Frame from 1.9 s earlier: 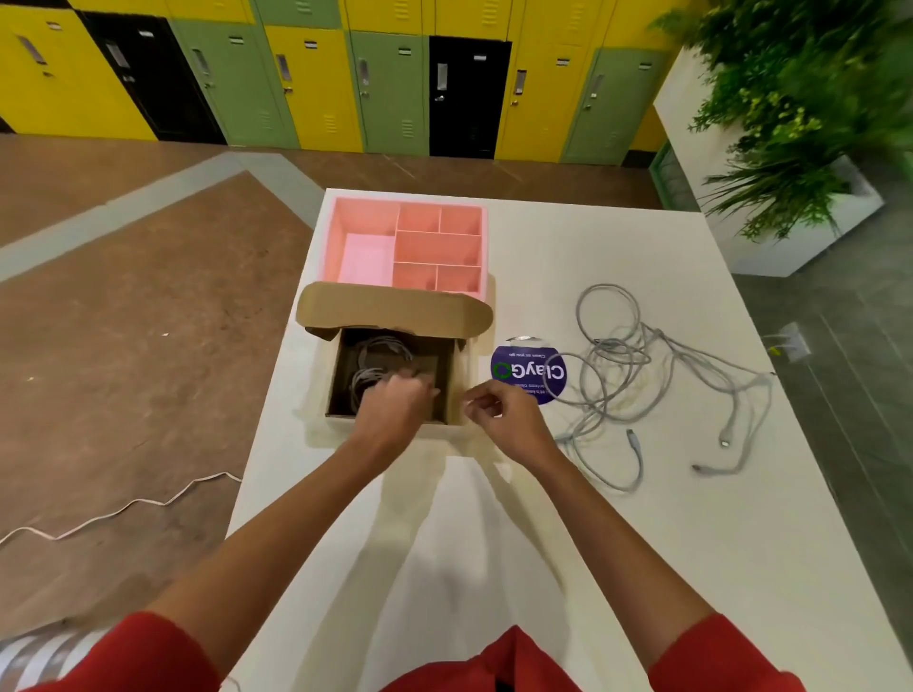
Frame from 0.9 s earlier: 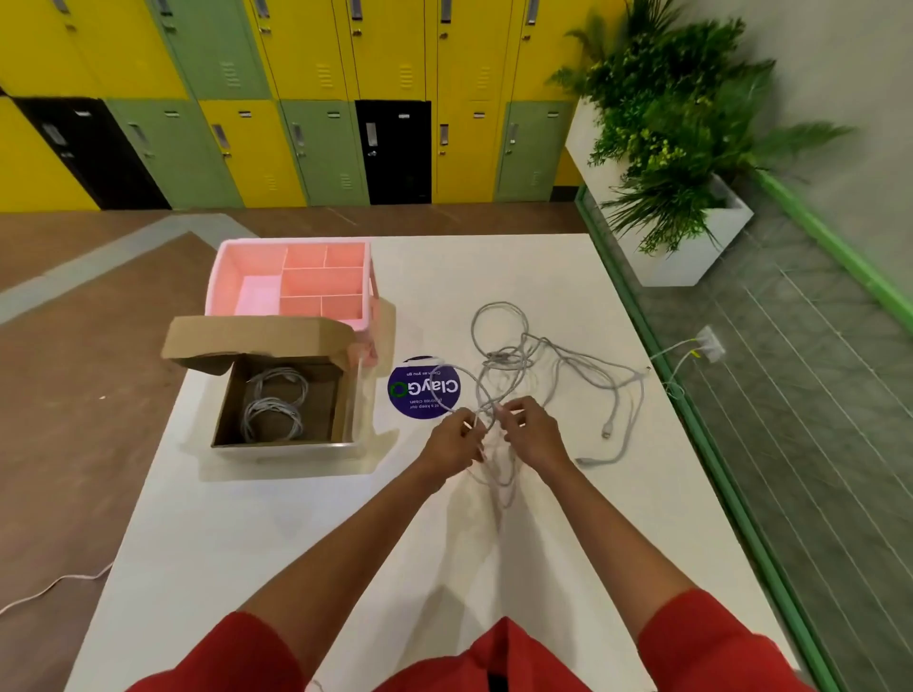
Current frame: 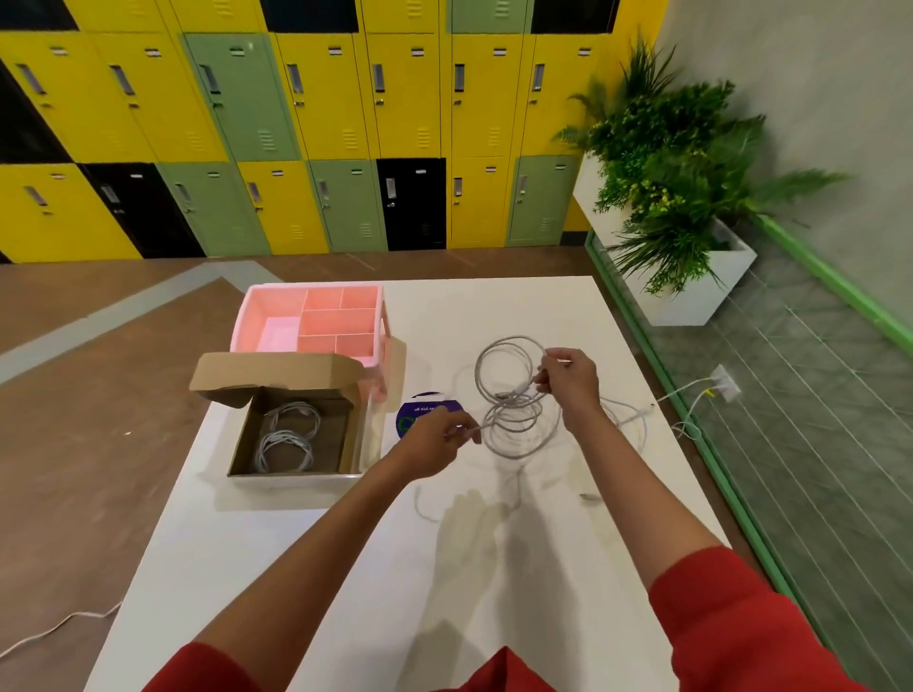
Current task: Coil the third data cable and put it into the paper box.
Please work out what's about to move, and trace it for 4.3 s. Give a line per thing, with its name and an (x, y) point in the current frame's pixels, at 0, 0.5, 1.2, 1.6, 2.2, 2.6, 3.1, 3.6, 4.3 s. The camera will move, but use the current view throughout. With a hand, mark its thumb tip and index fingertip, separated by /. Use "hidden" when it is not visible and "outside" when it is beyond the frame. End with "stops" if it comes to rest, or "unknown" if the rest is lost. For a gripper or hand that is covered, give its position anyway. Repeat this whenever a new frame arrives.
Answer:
gray data cable: (514, 414) (507, 406) (506, 304) (508, 421) (507, 403) (511, 398) (509, 383) (456, 394) (482, 403)
left hand: (467, 426)/(476, 440) (473, 337)/(490, 351) (405, 311)/(426, 317) (424, 301)/(437, 289) (474, 359)/(495, 362) (473, 349)/(517, 372) (471, 340)/(509, 337) (451, 326)/(472, 315) (483, 371)/(506, 367)
right hand: (545, 365)/(545, 356) (516, 356)/(505, 406) (593, 320)/(576, 347) (487, 391)/(495, 415) (478, 335)/(482, 352) (496, 309)/(499, 326) (514, 328)/(503, 350) (467, 419)/(462, 445) (476, 359)/(491, 392)

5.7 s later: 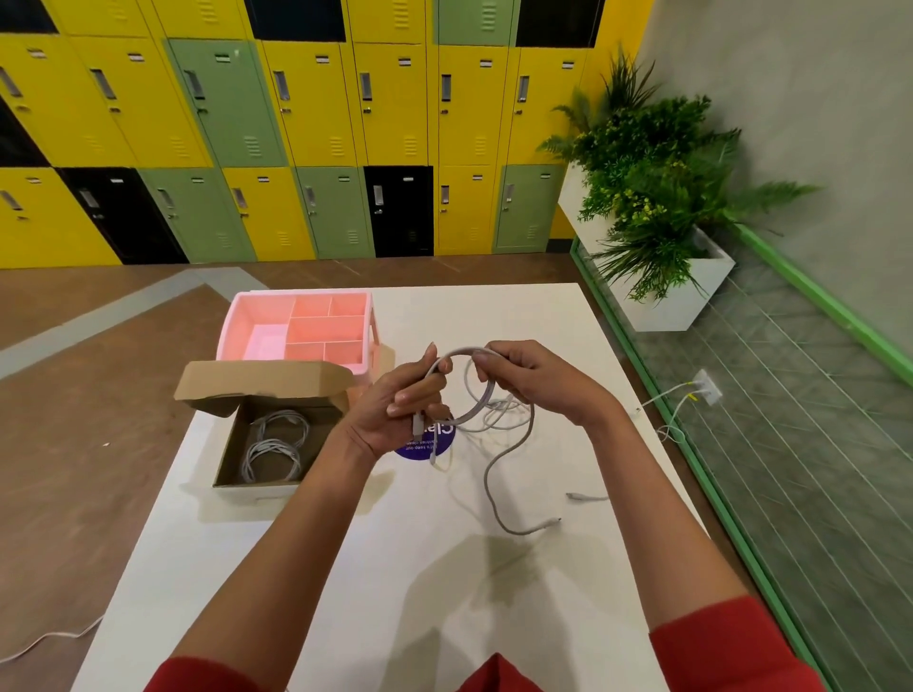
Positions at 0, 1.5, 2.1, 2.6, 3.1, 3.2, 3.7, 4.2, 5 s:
gray data cable: (471, 397) (441, 385) (457, 391) (488, 412) (477, 401) (479, 403) (488, 391) (484, 398) (498, 415)
left hand: (445, 354)/(461, 375) (441, 320)/(454, 301) (475, 378)/(497, 380) (481, 380)/(512, 413) (469, 365)/(484, 381) (468, 360)/(481, 379) (466, 348)/(467, 379) (461, 354)/(455, 386) (476, 376)/(470, 409)
right hand: (475, 353)/(482, 382) (445, 417)/(465, 442) (473, 350)/(489, 385) (489, 338)/(504, 327) (482, 347)/(471, 384) (478, 350)/(478, 389) (496, 344)/(512, 385) (490, 348)/(507, 393) (504, 311)/(497, 340)

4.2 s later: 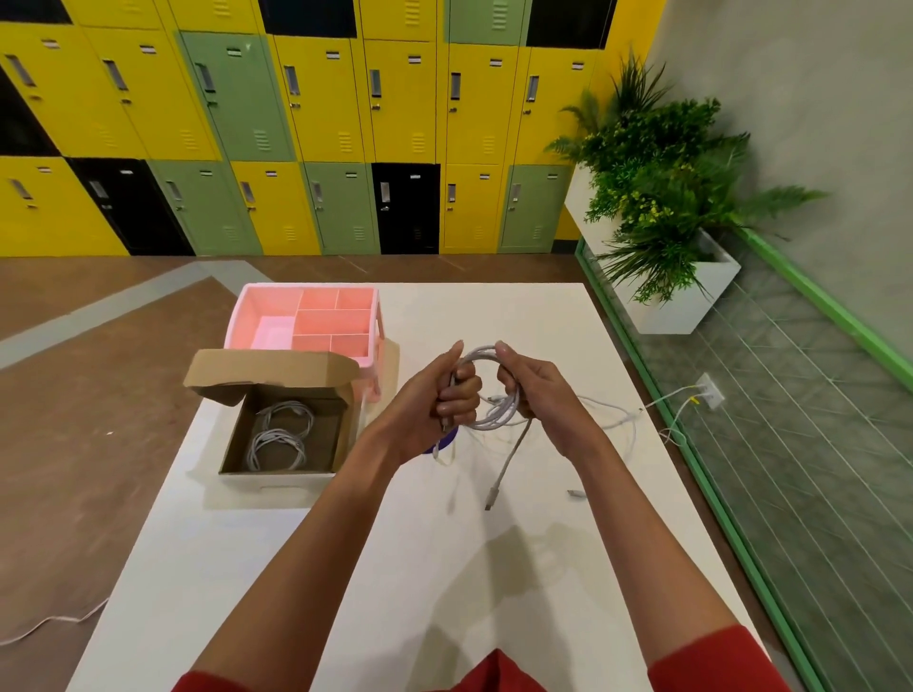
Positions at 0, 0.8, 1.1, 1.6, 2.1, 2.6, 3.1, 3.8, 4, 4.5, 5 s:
gray data cable: (489, 391) (503, 408) (485, 390) (477, 388) (496, 421) (480, 413) (475, 406) (443, 382) (438, 387) (454, 409) (475, 416)
left hand: (467, 347)/(460, 379) (482, 370)/(475, 402) (455, 353)/(455, 385) (444, 346)/(433, 382) (481, 378)/(459, 412) (465, 373)/(453, 408) (462, 370)/(454, 404) (421, 347)/(432, 378) (414, 347)/(427, 378) (435, 376)/(445, 386) (490, 391)/(476, 401)
right hand: (496, 342)/(512, 387) (511, 305)/(503, 334) (485, 361)/(497, 387) (521, 368)/(506, 387) (549, 334)/(532, 342) (486, 372)/(477, 381) (480, 361)/(465, 398) (493, 417)/(481, 394) (478, 392)/(452, 400) (485, 304)/(491, 316) (563, 308)/(556, 321)

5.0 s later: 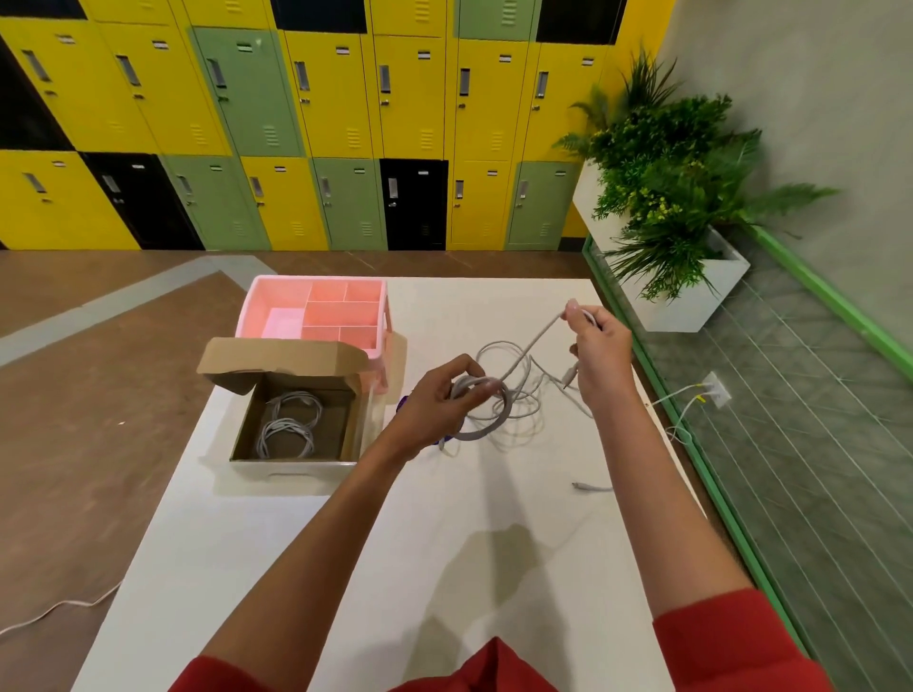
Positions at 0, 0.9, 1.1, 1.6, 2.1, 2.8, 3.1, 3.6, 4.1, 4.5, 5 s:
gray data cable: (482, 405) (470, 389) (470, 393) (456, 385) (428, 385) (434, 391) (463, 402) (460, 401) (455, 388) (464, 391) (465, 399)
left hand: (498, 380)/(483, 390) (468, 360)/(476, 373) (471, 363)/(476, 383) (458, 359)/(464, 368) (424, 352)/(429, 359) (418, 366)/(428, 378) (441, 384)/(449, 403) (463, 378)/(473, 367) (448, 360)/(455, 361) (487, 398)/(466, 368) (486, 396)/(466, 378)
right hand: (571, 300)/(564, 313) (503, 377)/(483, 388) (491, 383)/(465, 394) (452, 397)/(441, 390) (460, 411)/(464, 398) (521, 340)/(507, 344) (535, 329)/(521, 332) (542, 331)/(527, 335) (540, 353)/(530, 351) (511, 379)/(504, 380) (483, 387)/(477, 383)

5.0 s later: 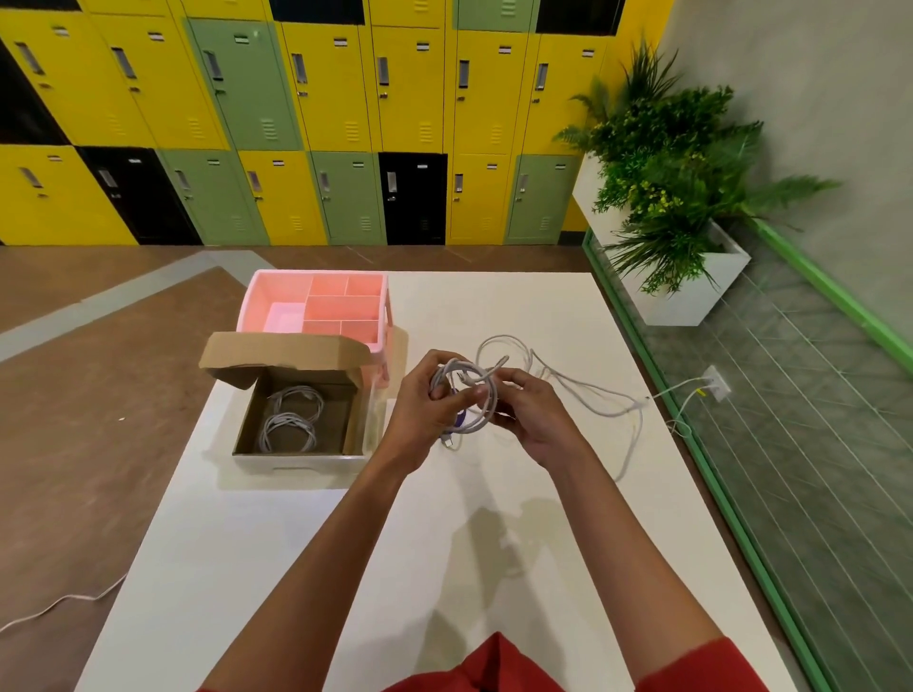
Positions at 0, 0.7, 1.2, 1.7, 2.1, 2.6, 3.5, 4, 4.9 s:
gray data cable: (468, 392) (471, 397) (463, 382) (441, 381) (423, 379) (428, 380) (415, 365) (452, 365) (461, 355)
left hand: (489, 388)/(469, 371) (468, 363)/(476, 376) (453, 351)/(458, 358) (428, 345)/(429, 352) (397, 340)/(405, 346) (436, 357)/(435, 343) (417, 333)/(409, 333) (427, 323)/(438, 328) (436, 340)/(435, 339)
right hand: (486, 380)/(479, 377) (476, 400)/(461, 383) (466, 392)/(448, 382) (458, 406)/(483, 377) (469, 424)/(456, 412) (506, 406)/(496, 408) (459, 396)/(460, 411) (461, 405)/(459, 409) (478, 365)/(457, 358)

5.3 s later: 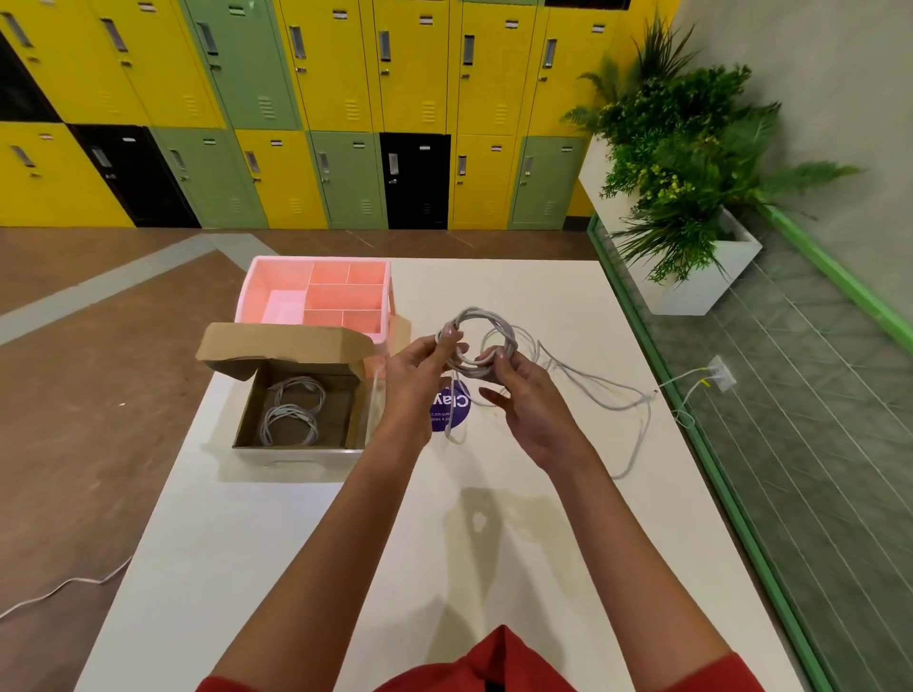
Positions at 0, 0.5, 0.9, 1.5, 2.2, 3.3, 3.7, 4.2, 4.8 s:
gray data cable: (478, 342) (480, 334) (481, 343) (479, 343) (492, 345) (504, 374) (458, 413) (341, 424) (321, 417)
left hand: (453, 329)/(462, 336) (471, 339)/(465, 341) (452, 336)/(450, 338) (446, 340)/(457, 341) (460, 341)/(466, 343) (474, 369)/(485, 354) (435, 400)/(441, 387) (317, 417)/(318, 409) (292, 425)/(300, 412)
right hand: (493, 351)/(475, 364) (492, 344)/(503, 350) (498, 362)/(507, 361) (497, 361)/(507, 364) (496, 361)/(497, 356) (489, 367)/(491, 372) (480, 395)/(466, 396) (367, 413)/(369, 408) (346, 414)/(339, 404)

